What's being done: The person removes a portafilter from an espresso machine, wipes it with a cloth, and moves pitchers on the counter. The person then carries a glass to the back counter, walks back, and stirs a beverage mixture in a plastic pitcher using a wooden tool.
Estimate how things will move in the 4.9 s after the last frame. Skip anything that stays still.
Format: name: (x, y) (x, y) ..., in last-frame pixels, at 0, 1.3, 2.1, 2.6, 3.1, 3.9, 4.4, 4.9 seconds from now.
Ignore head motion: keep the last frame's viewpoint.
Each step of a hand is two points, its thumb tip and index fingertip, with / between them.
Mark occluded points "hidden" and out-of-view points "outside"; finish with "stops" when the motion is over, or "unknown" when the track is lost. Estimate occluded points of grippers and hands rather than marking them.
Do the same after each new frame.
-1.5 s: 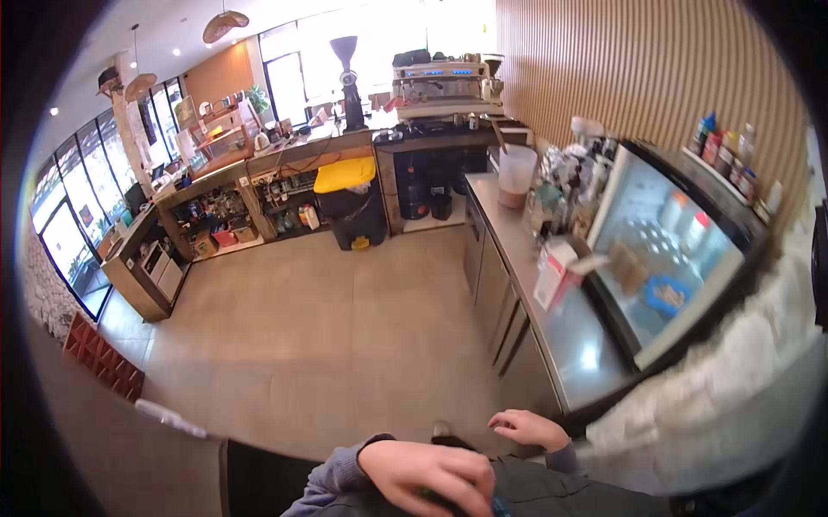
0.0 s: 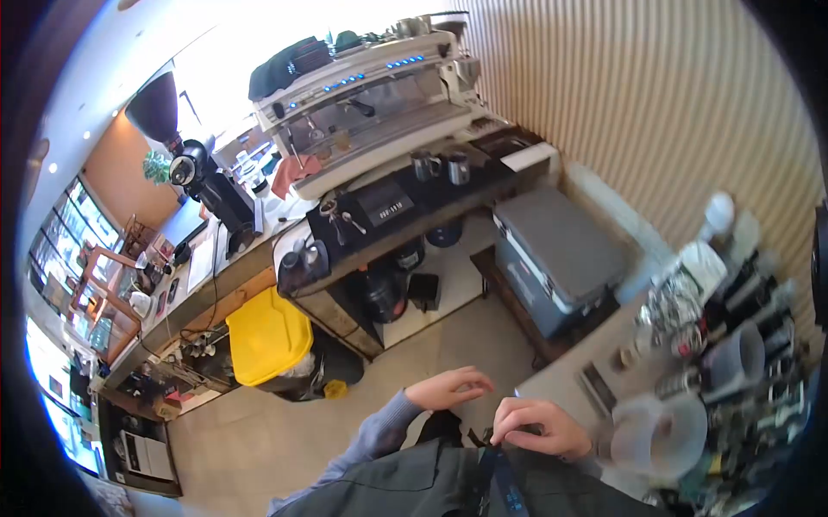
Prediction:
steel portafilter with black handle: (361, 107) (328, 108) (494, 106) (507, 96) (508, 101) (460, 74) (455, 77) (475, 77)
brown-grey cloth: hidden (466, 157) (466, 157) (466, 157) (466, 157) (466, 157) (453, 159) (480, 104)
left hand: (483, 392)/(491, 387) (326, 207)/(333, 206) (404, 174)/(410, 176) (440, 150)/(444, 153) (474, 134)/(479, 137) (462, 120)/(462, 123) (454, 125)/(453, 128) (471, 125)/(468, 127)
right hand: (509, 441)/(500, 441) (328, 127)/(330, 129) (513, 131)/(517, 129) (526, 128)/(528, 120) (521, 130)/(520, 127) (483, 135)/(477, 129) (465, 162)/(465, 158) (498, 107)/(490, 92)

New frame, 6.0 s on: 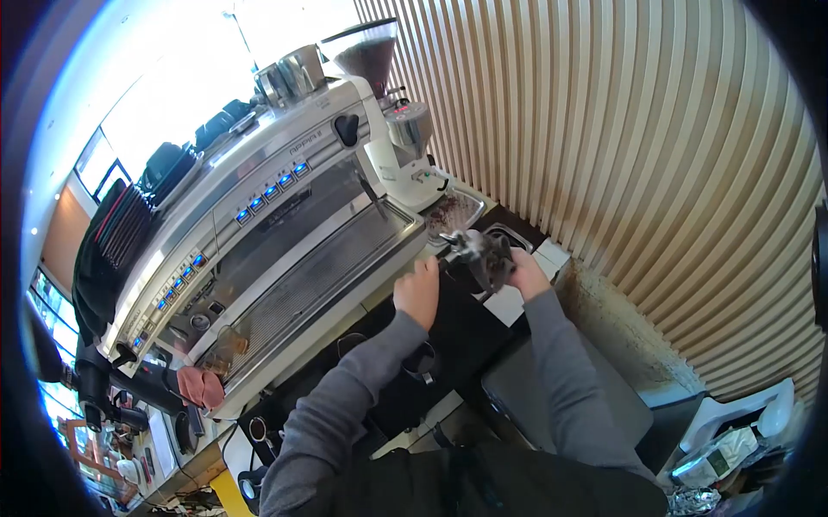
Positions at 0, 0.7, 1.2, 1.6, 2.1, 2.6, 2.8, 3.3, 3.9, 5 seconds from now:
steel portafilter with black handle: (446, 255) (439, 272) (442, 270) (408, 271) (338, 285) (292, 270) (289, 272) (295, 273) stops
brown-grey cloth: (489, 258) (482, 250) (462, 293) (459, 266) (393, 329) stops
left hand: (426, 274)/(426, 270) (432, 301)/(424, 302) (429, 302)/(418, 288) (409, 290)/(416, 305) (358, 305)/(368, 304) (285, 430)/(285, 427) (286, 462)/(273, 464) (283, 454)/(281, 461) (288, 457)/(285, 462) (364, 412)/(364, 386)
right hand: (495, 247)/(487, 249) (494, 254)/(489, 240) (469, 273)/(459, 271) (476, 271)/(479, 267) (354, 315)/(362, 309) (315, 283)/(320, 276) (309, 285)/(314, 279) (316, 286)/(321, 276) (315, 277)/(314, 262) (443, 370)/(436, 382)

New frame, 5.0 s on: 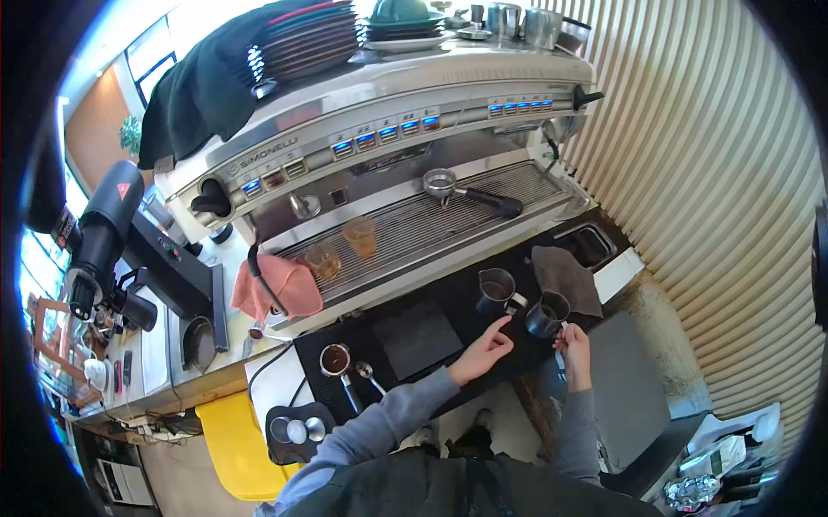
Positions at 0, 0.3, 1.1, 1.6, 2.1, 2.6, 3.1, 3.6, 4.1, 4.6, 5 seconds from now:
brown-grey cloth: (567, 275) (567, 275) (567, 275) (567, 275) (567, 275) (567, 275) (567, 275) (614, 239) (628, 209) (517, 283) (524, 320)
steel milk pitcher: (547, 314) (569, 287) (537, 259) (524, 264) (545, 188) (520, 177) stops
steel milk pitcher: (495, 290) (495, 290) (508, 298) (498, 294) (485, 244) (423, 205) (415, 203) stops
left hand: (510, 345)/(511, 320) (527, 301)/(525, 298) (502, 322)/(506, 331) (495, 316)/(499, 325) (469, 262)/(476, 275) (418, 223)/(427, 230) (409, 218)/(419, 224) (427, 251)/(399, 240) (527, 281)/(531, 272) (491, 279)/(485, 259) (625, 410)/(635, 401)
right hand: (572, 321)/(562, 331) (594, 289)/(593, 301) (538, 278)/(542, 275) (538, 311)/(532, 304) (570, 190)/(565, 194) (543, 168)/(534, 177) (569, 224)/(569, 218) (608, 231)/(604, 221) (617, 212)/(617, 210) (563, 374)/(557, 362) outside/(633, 514)

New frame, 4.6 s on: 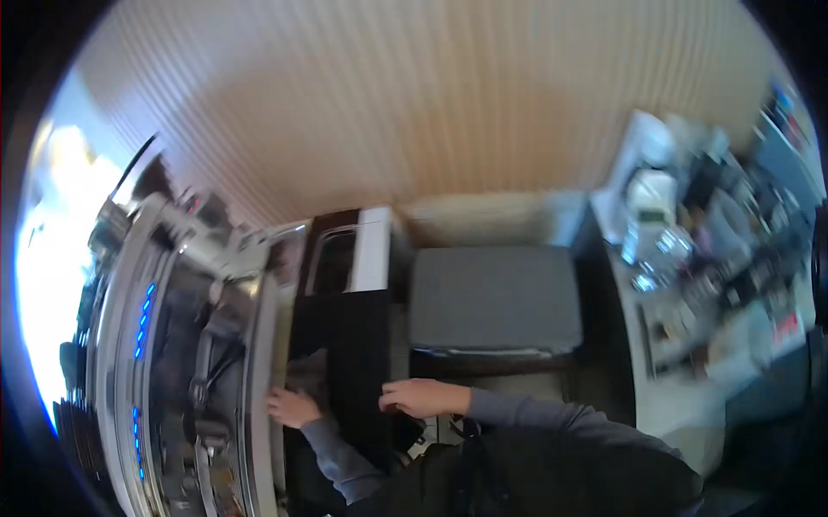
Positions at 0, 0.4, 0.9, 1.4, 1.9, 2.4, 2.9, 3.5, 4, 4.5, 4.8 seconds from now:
brown-grey cloth: (308, 375) (330, 404) (330, 404) (330, 404) (330, 404) (330, 404) (330, 404) hidden hidden hidden hidden
clear glass with ice: (668, 323) (668, 323) (668, 323) (668, 323) (660, 320) (694, 354) (714, 416) hidden hidden hidden hidden
long wooden stirring tool: hidden (782, 394) (768, 369) (770, 349) (761, 358) (763, 337) (789, 336) hidden hidden hidden hidden
left hand: (296, 394)/(275, 392) (483, 355)/(479, 341) (671, 369)/(673, 345) (693, 342)/(678, 318) (677, 330)/(668, 309) (709, 367)/(712, 342) (724, 434)/(736, 401) unknown
right hand: (399, 401)/(382, 401) (592, 457)/(588, 451) (775, 359)/(773, 360) (774, 346)/(776, 345) (773, 347)/(776, 344) (776, 328)/(776, 325) (794, 354)/(796, 345) unknown

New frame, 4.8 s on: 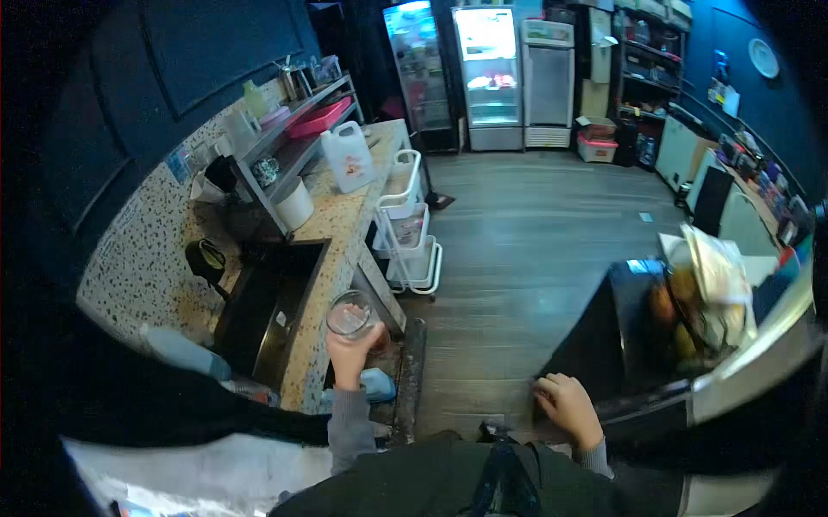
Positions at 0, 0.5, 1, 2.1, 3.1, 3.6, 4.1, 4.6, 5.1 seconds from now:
clear glass with ice: (352, 318) (330, 209) (325, 191) hidden hidden hidden hidden hidden hidden
left hand: (378, 326)/(355, 311) (343, 206)/(327, 208) (333, 188)/(318, 194) (430, 344)/(425, 357) outside unknown
right hand: (539, 396)/(541, 390) (463, 222)/(463, 220) (442, 158)/(443, 160) (395, 249)/(395, 254) unknown

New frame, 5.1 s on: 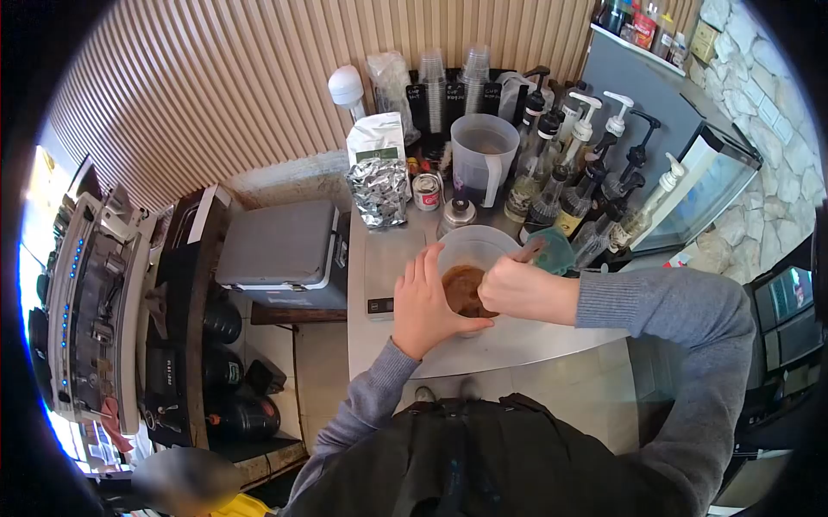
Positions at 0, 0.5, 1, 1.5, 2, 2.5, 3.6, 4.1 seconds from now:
long wooden stirring tool: (507, 274) (517, 262) (525, 227) (540, 235) (539, 232) (534, 249) (560, 231) (551, 236)
left hand: (488, 321)/(438, 246) (487, 321)/(436, 246) (536, 304)/(487, 215) (527, 302)/(496, 223) stops
right hand: (513, 285)/(517, 283) (520, 277)/(524, 273) (502, 266)/(512, 262) (512, 284)/(518, 281) (513, 266)/(522, 264) (516, 279)/(523, 266) (555, 257)/(561, 236) (543, 272)/(543, 251)

